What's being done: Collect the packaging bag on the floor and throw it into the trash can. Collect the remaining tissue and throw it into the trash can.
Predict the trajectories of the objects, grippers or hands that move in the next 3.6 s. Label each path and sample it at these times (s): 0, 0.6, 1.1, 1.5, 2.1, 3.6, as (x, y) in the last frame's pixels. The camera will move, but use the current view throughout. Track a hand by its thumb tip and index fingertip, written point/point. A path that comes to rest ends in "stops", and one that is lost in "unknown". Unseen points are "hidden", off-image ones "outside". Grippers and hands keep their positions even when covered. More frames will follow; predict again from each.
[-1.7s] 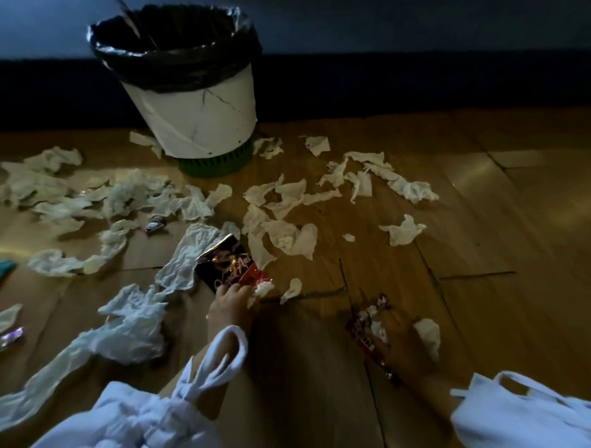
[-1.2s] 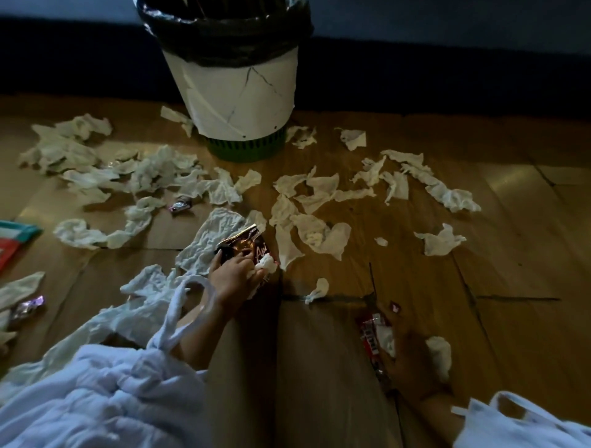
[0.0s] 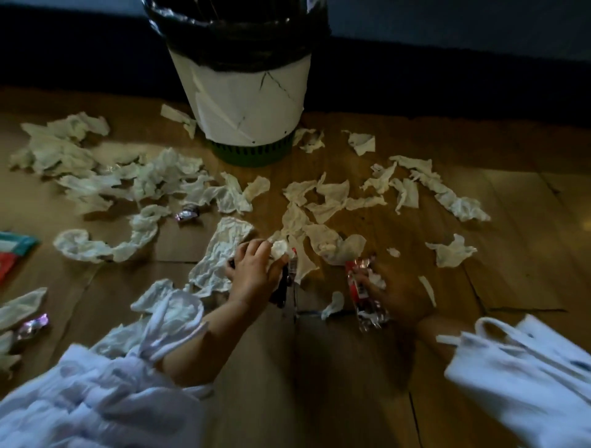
dark brown snack wrapper: (281, 277) (184, 42) outside outside (215, 17) (215, 17)
red snack wrapper: (365, 294) (278, 39) outside outside (252, 16) (252, 16)
wrinkled white tissue bunch: (219, 254) (219, 254) (219, 254) (219, 254) (219, 254) (223, 211)
bunch of torn tissue pieces: (319, 236) (319, 236) (319, 236) (319, 236) (319, 236) (305, 207)
left hand: (283, 251)/(275, 240) outside/(181, 12) outside outside (247, 74)/(248, 52) (222, 219)/(218, 207)
right hand: (358, 272)/(360, 257) outside outside outside (320, 51)/(309, 41) (289, 193)/(299, 188)

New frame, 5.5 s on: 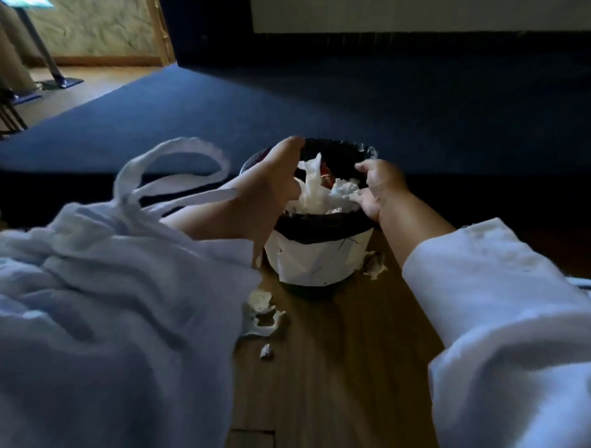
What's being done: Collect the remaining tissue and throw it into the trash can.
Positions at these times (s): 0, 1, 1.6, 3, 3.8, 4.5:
red and teal packaging bag: (66, 415) (66, 415) (66, 415) (66, 415) outside outside
left hand: (303, 148)/(298, 151) outside outside (25, 447)/outside outside outside/(91, 436)
right hand: (353, 167)/(350, 164) outside outside outside outside outside

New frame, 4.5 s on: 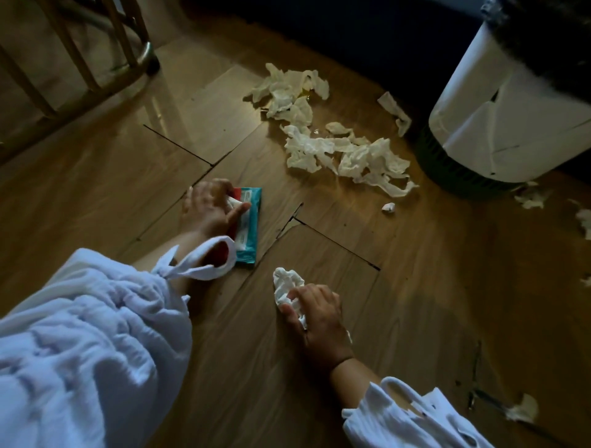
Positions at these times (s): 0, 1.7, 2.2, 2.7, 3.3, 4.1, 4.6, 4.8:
red and teal packaging bag: (242, 224) (541, 11) stops
long white tissue strip: (289, 291) outside outside hidden hidden hidden hidden hidden
white tissue with purple candy wrapper: (235, 202) hidden outside hidden hidden hidden hidden hidden
crumpled white tissue wad: (373, 163) (373, 163) (373, 163) (373, 163) (373, 163) (373, 163) (383, 199) (343, 197)
small white tissue piece: hidden hidden hidden outside outside (515, 332) (518, 311) outside
right hand: (287, 300)/(288, 297) outside outside outside outside (513, 341)/(492, 329) (498, 312)/(494, 296) (581, 259)/(584, 235)

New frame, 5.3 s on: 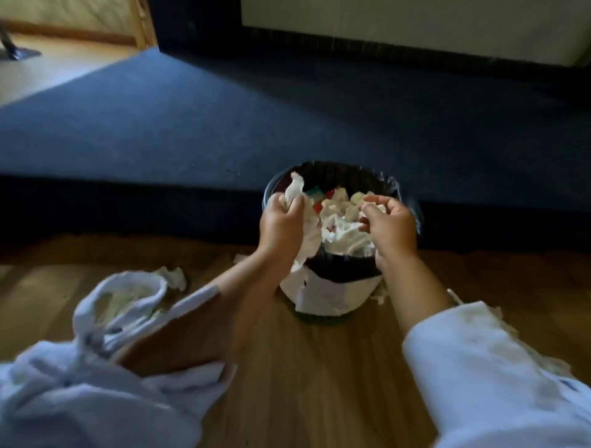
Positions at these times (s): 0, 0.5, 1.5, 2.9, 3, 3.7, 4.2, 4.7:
crumpled white tissue wad: (303, 222) (320, 224) hidden hidden hidden hidden hidden hidden
small white tissue piece: (374, 211) (356, 219) hidden hidden hidden hidden hidden hidden
large crumpled tissue bunch: (129, 300) (129, 300) (129, 300) (165, 372) (159, 375) (181, 403) (227, 288) (328, 208)
narrow folded tissue scrap: (255, 273) (255, 273) (255, 273) (216, 339) (213, 349) (252, 389) (306, 279) (369, 210)
left hand: (299, 193)/(300, 205) (316, 192)/(319, 194) (166, 330)/(152, 333) (157, 352)/(159, 359) (153, 349)/(153, 356) (195, 387)/(185, 404) (243, 276)/(244, 287) (339, 160)/(316, 187)
right hand: (364, 203)/(360, 197) (367, 191)/(363, 184) (200, 352)/(191, 329) (207, 350)/(215, 334) (206, 357)/(209, 341) (243, 390)/(254, 395) (299, 256)/(297, 284) (371, 168)/(368, 179)

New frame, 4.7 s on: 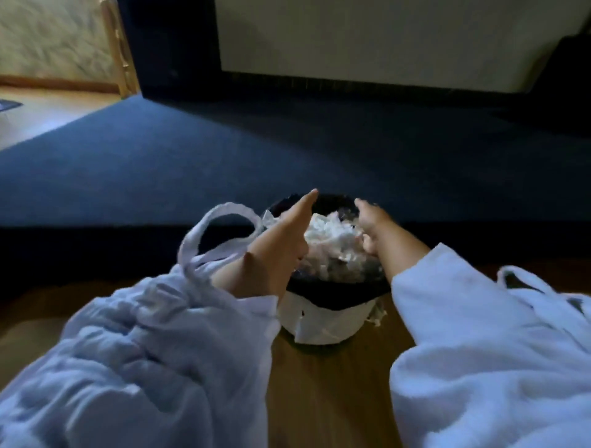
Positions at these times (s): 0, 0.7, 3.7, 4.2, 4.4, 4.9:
large crumpled tissue bunch: (319, 236) (339, 245) hidden hidden hidden hidden
twisted white tissue strips: (481, 355) (481, 355) hidden hidden hidden (521, 368)
left hand: (324, 191)/(304, 216) (444, 338)/(444, 351) unknown
right hand: (354, 195)/(351, 204) (525, 357)/(510, 363) unknown

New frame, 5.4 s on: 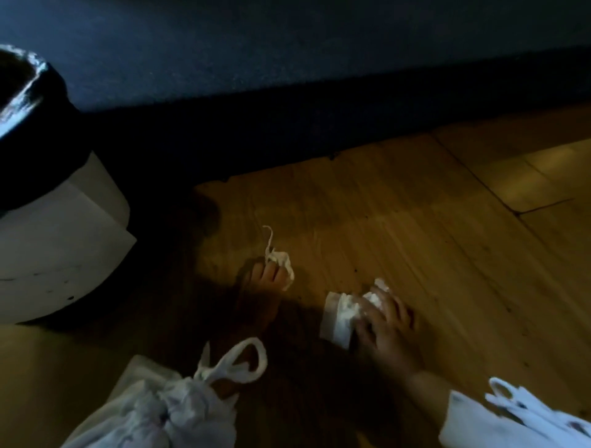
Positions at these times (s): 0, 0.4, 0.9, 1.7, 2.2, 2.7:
twisted white tissue strips: (349, 314) (298, 254) outside outside stops
square tissue scrap: (279, 263) (241, 260) outside hidden hidden hidden
left hand: (285, 286)/(280, 291) (252, 236)/(250, 239) outside (123, 231)/(113, 163) (165, 266)/(172, 227) outside
right hand: (357, 321)/(355, 299) (296, 255)/(298, 251) outside (281, 254)/(279, 247) (259, 283)/(257, 294) outside

